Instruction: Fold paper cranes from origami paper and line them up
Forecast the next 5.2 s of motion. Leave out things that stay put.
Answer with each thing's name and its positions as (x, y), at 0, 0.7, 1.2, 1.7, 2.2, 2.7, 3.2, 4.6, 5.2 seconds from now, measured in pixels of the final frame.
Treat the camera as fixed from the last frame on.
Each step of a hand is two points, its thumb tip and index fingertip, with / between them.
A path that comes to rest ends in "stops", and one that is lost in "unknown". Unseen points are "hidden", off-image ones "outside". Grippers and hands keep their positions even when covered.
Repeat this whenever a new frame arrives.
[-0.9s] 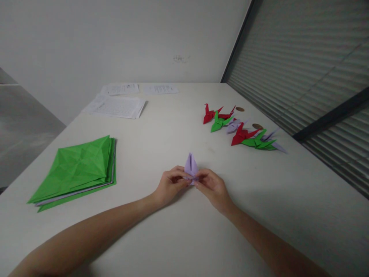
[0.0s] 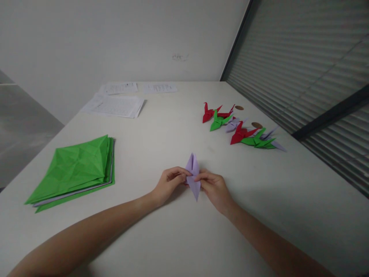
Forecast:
left hand: (189, 175)/(190, 176) (193, 180)/(192, 175) (192, 180)/(190, 173) (192, 178)/(186, 165) (192, 179)/(186, 165) (192, 179)/(186, 164) (192, 179)/(187, 164) (194, 185)/(191, 172) (192, 178)/(186, 168)
right hand: (195, 180)/(194, 181) (193, 179)/(200, 169) (192, 181)/(197, 165) (193, 178)/(195, 165) (193, 178)/(192, 173) (193, 178)/(191, 176) (193, 177)/(193, 181) (194, 184)/(191, 184) (196, 178)/(197, 169)

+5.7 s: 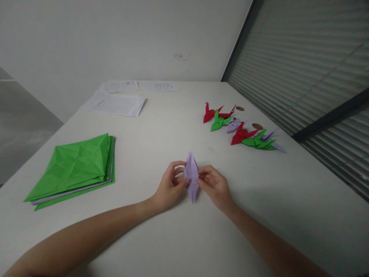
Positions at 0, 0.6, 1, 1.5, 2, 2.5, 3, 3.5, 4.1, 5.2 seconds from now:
left hand: (192, 179)/(186, 165) (193, 181)/(193, 179) (191, 176)/(191, 175) (194, 180)/(189, 180) (194, 179)/(190, 170) (193, 177)/(188, 166) (193, 177)/(188, 166) (192, 177)/(188, 166) (193, 177)/(187, 182) (193, 178)/(188, 183)
right hand: (196, 178)/(198, 174) (196, 181)/(193, 176) (197, 178)/(193, 178) (195, 180)/(193, 180) (195, 179)/(196, 174) (193, 180)/(198, 164) (194, 179)/(197, 164) (193, 179)/(198, 184) stops

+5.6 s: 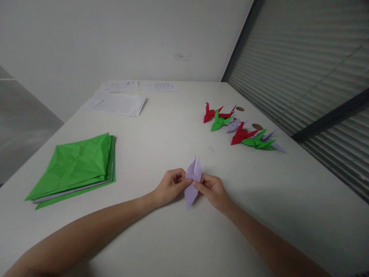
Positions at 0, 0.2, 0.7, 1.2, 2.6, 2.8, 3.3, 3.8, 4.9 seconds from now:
lavender paper crane: (193, 182) (193, 182) (192, 183) (191, 189) (181, 201) (181, 200) (182, 199) stops
left hand: (194, 180)/(187, 184) (195, 179)/(189, 183) (195, 180)/(187, 184) (193, 177)/(190, 180) (198, 186)/(192, 188) (198, 187)/(193, 188) (197, 182)/(195, 184) (196, 180)/(194, 184) (195, 180)/(192, 185)

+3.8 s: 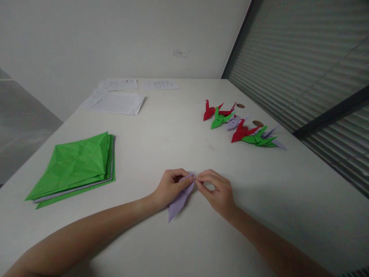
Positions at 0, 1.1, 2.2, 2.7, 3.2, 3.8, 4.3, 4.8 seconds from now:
lavender paper crane: (181, 195) (181, 195) (184, 199) (183, 202) (182, 204) (184, 190) (200, 171) (193, 177)
left hand: (196, 178)/(193, 182) (195, 178)/(192, 182) (198, 182)/(197, 187) (199, 185)/(197, 191) (200, 187)/(197, 193) (194, 173)/(194, 179) (196, 176)/(189, 173) (196, 180)/(195, 179)
right hand: (197, 180)/(196, 183) (195, 179)/(196, 182) (199, 178)/(198, 180) (198, 177)/(200, 182) (196, 181)/(198, 185) (198, 177)/(196, 171) (205, 171)/(208, 173) (205, 168)/(199, 169)

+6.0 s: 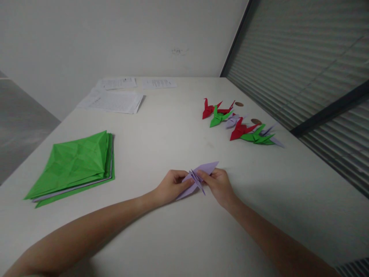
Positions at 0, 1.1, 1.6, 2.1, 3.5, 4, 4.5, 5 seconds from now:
lavender paper crane: (196, 179) (199, 174) (199, 174) (199, 174) (200, 164) (196, 162) (195, 158) (202, 114)
left hand: (197, 180)/(197, 186) (196, 179)/(195, 184) (196, 181)/(194, 186) (196, 179)/(193, 186) (183, 160)/(186, 160) (192, 171)/(185, 162) (187, 166)/(179, 154) (188, 166)/(186, 164)
right hand: (196, 171)/(195, 172) (203, 163)/(202, 169) (203, 165)/(202, 169) (204, 164)/(202, 168) (210, 159)/(213, 164) (204, 167)/(200, 170) (204, 163)/(201, 162) (204, 117)/(207, 116)

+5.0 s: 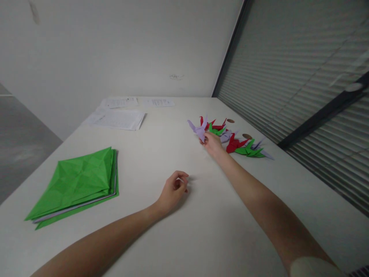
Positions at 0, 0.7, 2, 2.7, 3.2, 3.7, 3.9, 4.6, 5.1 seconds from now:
lavender paper crane: (199, 131) (191, 128) (195, 126) stops
green origami paper sheet: (79, 178) (79, 178) (79, 178) (79, 178) (79, 178) (80, 174) (78, 168) (158, 148) (190, 179)
left hand: (190, 180)/(188, 177) (190, 182)/(189, 179) (190, 187)/(190, 187) (141, 197)/(146, 193) (85, 199)/(91, 188) (77, 195)/(81, 192) (68, 177)/(69, 176) (133, 139)/(129, 139) (167, 168)/(163, 156)
right hand: (201, 134)/(204, 133) (191, 133)/(191, 130) (185, 151)/(185, 147) (182, 162)/(180, 156) (183, 160)/(180, 155) (183, 161)/(181, 155) (182, 161)/(180, 155) (189, 177)/(181, 159) (200, 177)/(201, 177)

